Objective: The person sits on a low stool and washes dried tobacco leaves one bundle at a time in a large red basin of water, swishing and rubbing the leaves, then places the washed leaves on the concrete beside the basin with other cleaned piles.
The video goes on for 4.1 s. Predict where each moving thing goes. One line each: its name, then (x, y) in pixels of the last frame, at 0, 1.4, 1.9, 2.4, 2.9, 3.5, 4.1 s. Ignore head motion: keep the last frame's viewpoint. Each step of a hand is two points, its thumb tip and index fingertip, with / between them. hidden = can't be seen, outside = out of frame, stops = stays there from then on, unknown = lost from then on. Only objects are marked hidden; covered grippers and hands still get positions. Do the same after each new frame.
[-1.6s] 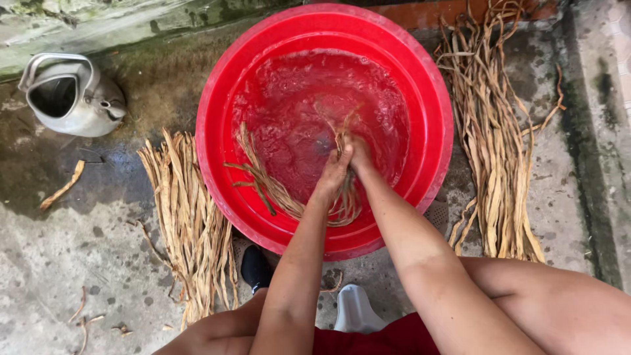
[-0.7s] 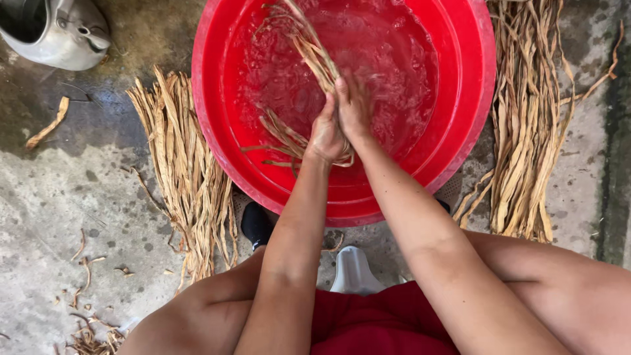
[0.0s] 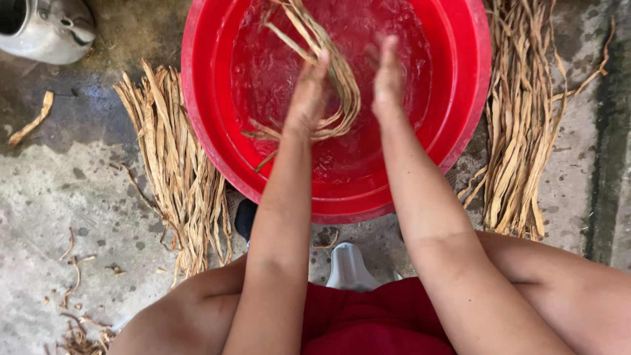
bundle of dried tobacco leaves: (345, 89) (335, 77) (334, 83) (317, 81) (318, 102) stops
left hand: (327, 56)/(306, 62) (322, 91)/(305, 97) (333, 94)/(348, 96) (330, 98)/(339, 104) (335, 119)/(337, 118) (344, 130)/(338, 127) (349, 137)/(350, 135)
right hand: (397, 37)/(380, 37) (393, 73)/(388, 78) (341, 64)/(342, 55) (343, 68)/(337, 79) (353, 118)/(353, 117) (353, 127)/(353, 124) (346, 140)/(339, 130)

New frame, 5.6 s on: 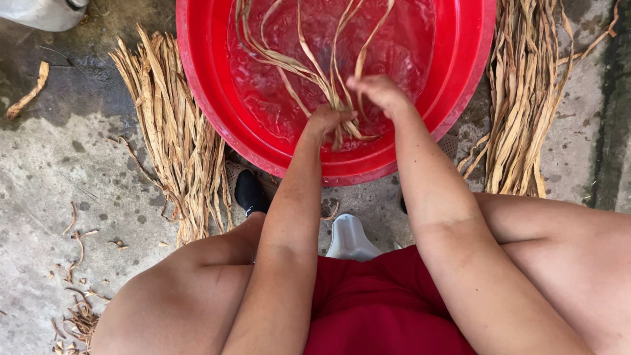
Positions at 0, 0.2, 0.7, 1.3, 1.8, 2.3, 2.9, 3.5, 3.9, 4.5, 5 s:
bundle of dried tobacco leaves: (314, 67) (315, 68) (309, 64) (302, 66) (301, 49) (305, 38) (295, 31) (314, 53) (317, 55) (315, 57) (323, 55)
left hand: (357, 113)/(353, 115) (354, 113)/(348, 122) (332, 80)/(332, 83) (316, 74)/(319, 80) (283, 78)/(270, 76) (311, 60)/(326, 65) (315, 61)/(326, 55) (346, 96)/(346, 99) (343, 81)/(353, 87) (324, 77)/(329, 82) (333, 74)/(350, 94)
right hand: (347, 84)/(351, 86) (347, 87)/(348, 89) (340, 91)/(340, 91) (338, 109)/(336, 104) (338, 90)/(337, 90) (315, 74)/(308, 72) (316, 62)/(312, 52) (343, 80)/(342, 81) (348, 83)/(351, 85) (337, 100)/(343, 98) (333, 106)/(334, 103)

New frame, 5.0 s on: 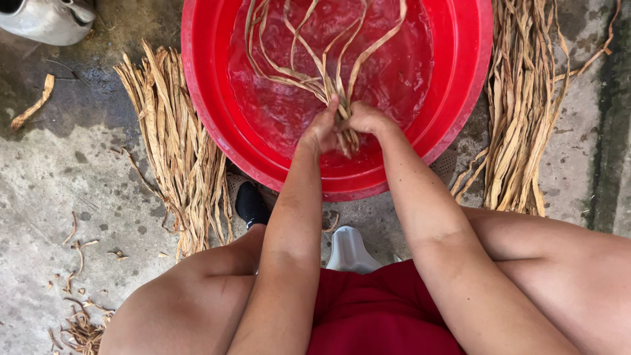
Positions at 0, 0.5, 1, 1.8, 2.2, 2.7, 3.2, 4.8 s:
bundle of dried tobacco leaves: (323, 74) (328, 54) (340, 97) (563, 109) (531, 131) hidden hidden hidden
left hand: (333, 92)/(349, 110) (341, 96)/(344, 110) (303, 76)/(307, 71) outside (163, 15)/outside unknown
right hand: (333, 124)/(334, 120) (348, 117)/(343, 111) (442, 111)/(443, 116) (565, 167)/(557, 170) (525, 184)/(529, 190) (554, 113)/(556, 107) unknown

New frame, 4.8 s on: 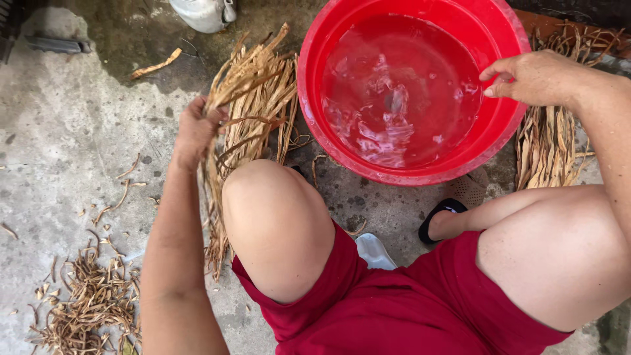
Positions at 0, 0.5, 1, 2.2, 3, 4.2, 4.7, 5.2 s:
bundle of dried tobacco leaves: (219, 104) (224, 34) (415, 23) (396, 49) (390, 46) (383, 65) (378, 66) (380, 72)
left hand: (225, 110)/(223, 105) (241, 53)/(234, 35) (440, 20)/(420, 21) (394, 97)/(408, 114) (375, 79)/(389, 80) (379, 80)/(393, 88) (373, 81)/(386, 91) (379, 83)/(390, 90)
right hand: (486, 96)/(487, 75) (440, 106)/(452, 2) (422, 30)/(433, 22) (401, 95)/(399, 97) (398, 67)/(418, 64) (381, 86)/(378, 80) (386, 78)/(379, 70) (377, 86)/(391, 71)

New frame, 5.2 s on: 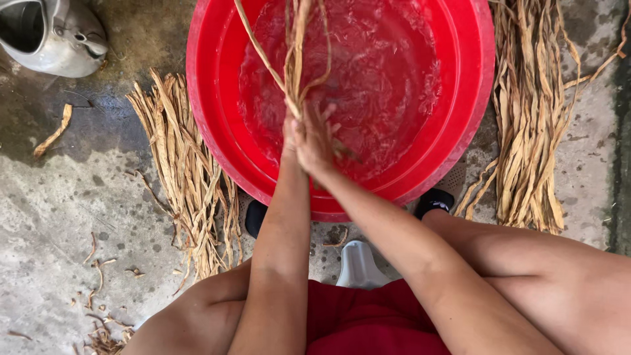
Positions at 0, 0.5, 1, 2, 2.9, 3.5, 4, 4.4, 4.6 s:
bundle of dried tobacco leaves: (294, 84) (335, 73) (304, 81) (300, 94) (313, 119) (306, 132) (344, 152) (322, 145) (340, 153)
left hand: (299, 97)/(319, 92) (353, 130)/(344, 126) (307, 89)/(324, 83) (308, 88)/(327, 82) (296, 74)/(321, 72) (307, 93)/(296, 77) (368, 118)/(372, 111) (288, 86)/(309, 66) (328, 80)/(346, 74)
right hand: (295, 111)/(306, 84) (347, 70)/(356, 70) (297, 98)/(298, 97) (306, 102)/(300, 83) (302, 92)/(298, 74) (301, 81)/(312, 70) (349, 59)/(362, 61) (295, 87)/(302, 68) (328, 63)/(335, 63)

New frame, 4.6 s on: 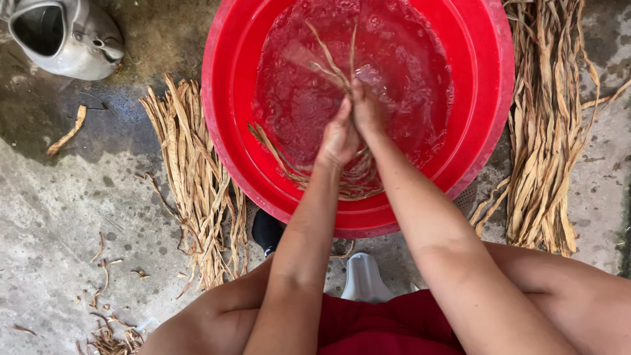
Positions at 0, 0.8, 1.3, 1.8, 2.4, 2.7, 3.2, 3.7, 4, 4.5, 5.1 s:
bundle of dried tobacco leaves: (350, 168) (345, 170) (359, 142) (356, 67) (317, 68) (348, 67) (315, 69) (311, 62) (358, 74) (347, 67) (349, 81)
left hand: (341, 95)/(359, 89) (332, 98)/(351, 100) (362, 64)/(373, 79) (326, 91)/(339, 98) (315, 88)/(334, 80) (348, 96)/(356, 89) (329, 110)/(341, 101) (322, 98)/(338, 90) (353, 110)/(344, 99) (339, 112)/(355, 105) (326, 110)/(332, 110)
right hand: (342, 78)/(348, 78) (341, 93)/(336, 97) (406, 47)/(382, 54) (358, 95)/(357, 103) (315, 107)/(313, 89) (374, 64)/(367, 68) (318, 114)/(321, 99) (309, 109)/(307, 93) (394, 73)/(382, 94) (349, 109)/(340, 109) (350, 107)/(361, 100)

